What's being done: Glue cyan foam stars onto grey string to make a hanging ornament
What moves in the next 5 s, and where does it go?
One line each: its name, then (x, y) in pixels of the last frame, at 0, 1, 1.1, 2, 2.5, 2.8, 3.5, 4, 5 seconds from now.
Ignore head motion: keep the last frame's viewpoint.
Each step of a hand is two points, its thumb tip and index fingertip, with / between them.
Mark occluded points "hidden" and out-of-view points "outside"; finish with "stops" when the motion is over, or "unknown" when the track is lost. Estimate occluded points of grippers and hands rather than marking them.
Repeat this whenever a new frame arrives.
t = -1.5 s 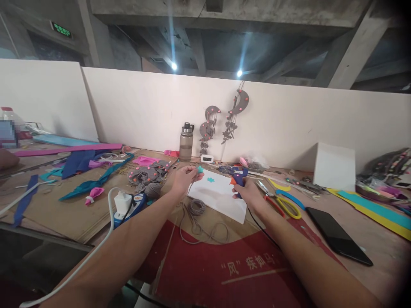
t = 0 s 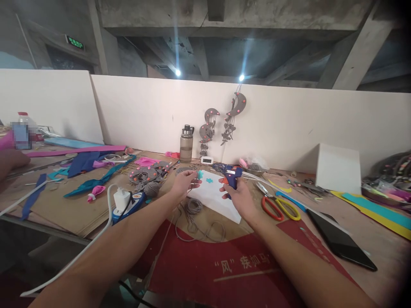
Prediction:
blue hot glue gun: (231, 173) (225, 177) stops
right hand: (225, 184)/(226, 177) (220, 187)/(222, 184) stops

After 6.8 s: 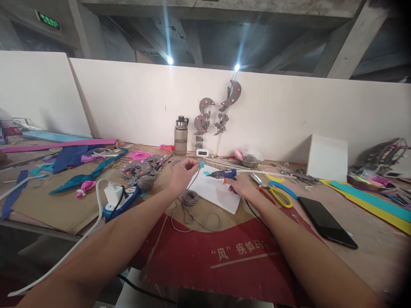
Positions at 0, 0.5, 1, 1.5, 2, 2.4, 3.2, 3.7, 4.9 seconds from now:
blue hot glue gun: (226, 175) (229, 178) (237, 185) (237, 185) (237, 185) (237, 185) (237, 185) (237, 185) (236, 163)
cyan foam star: (202, 164) (199, 163) (203, 166) (203, 161) (206, 163) (207, 165) (203, 166) (184, 157) (191, 160)
left hand: (199, 165)/(198, 167) (196, 164)/(195, 165) (200, 167)/(201, 168) (201, 163)/(200, 162) (205, 164)/(203, 166) (205, 165)/(204, 168) (200, 164)/(200, 168) (185, 156)/(182, 159) (191, 160)/(188, 161)
right hand: (227, 179)/(229, 186) (233, 181)/(238, 187) (202, 169)/(208, 168) (205, 164)/(205, 167) (207, 165)/(207, 169) (207, 166)/(208, 172) (206, 169)/(208, 168) (197, 168)/(192, 172) (239, 175)/(242, 166)

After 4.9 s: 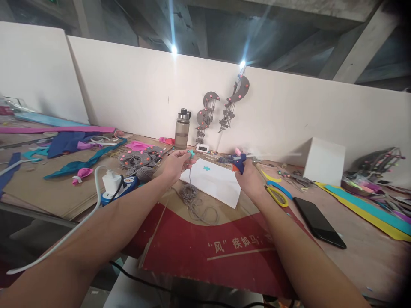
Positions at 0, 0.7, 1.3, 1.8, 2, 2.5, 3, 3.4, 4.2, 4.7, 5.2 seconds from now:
blue hot glue gun: (236, 160) (218, 138) (215, 157) (214, 158) stops
right hand: (239, 172)/(242, 163) (214, 153)/(215, 145) (213, 168)/(214, 162) (211, 170)/(212, 163) (210, 170)/(211, 164) (212, 169)/(213, 163) (211, 171)/(211, 167) (212, 172)/(211, 166) (212, 170)/(213, 164) stops

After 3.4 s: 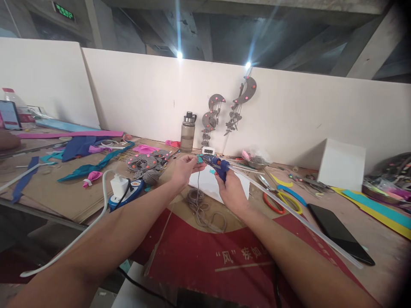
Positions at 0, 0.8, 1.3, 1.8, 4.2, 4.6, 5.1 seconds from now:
blue hot glue gun: (219, 165) (221, 165) (221, 164) (220, 165) hidden (249, 187) (249, 187)
cyan foam star: (200, 159) (201, 159) (201, 159) (200, 160) (209, 161) (215, 167) (215, 164)
left hand: (200, 157)/(198, 159) (200, 158)/(198, 160) (201, 157)/(198, 160) (201, 157)/(198, 160) (209, 165)/(205, 166) (214, 168)/(211, 170) (216, 168)/(213, 167)

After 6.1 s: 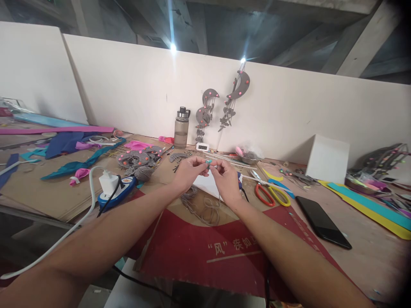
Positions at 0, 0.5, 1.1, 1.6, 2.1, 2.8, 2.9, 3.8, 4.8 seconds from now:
cyan foam star: (209, 163) (209, 164) (209, 167) (209, 167) stops

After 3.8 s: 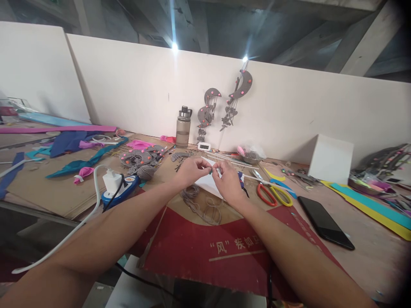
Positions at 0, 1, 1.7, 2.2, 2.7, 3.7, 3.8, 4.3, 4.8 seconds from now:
blue hot glue gun: (241, 179) (241, 179) (241, 179) (241, 179) (234, 170) (222, 162) stops
cyan foam star: (212, 170) (210, 170) (191, 154) (191, 152) (196, 152) (199, 157) stops
left hand: (211, 169)/(211, 171) (210, 169)/(211, 172) (190, 153)/(190, 154) (191, 149)/(189, 151) (196, 148)/(194, 151) (200, 154)/(197, 156) stops
right hand: (215, 170)/(214, 170) (215, 168)/(214, 170) (189, 188)/(187, 191) (226, 173)/(223, 172) (235, 176)/(239, 176) (219, 172)/(219, 165) (219, 172)/(220, 166) (219, 174)/(219, 170) (218, 174)/(218, 170)

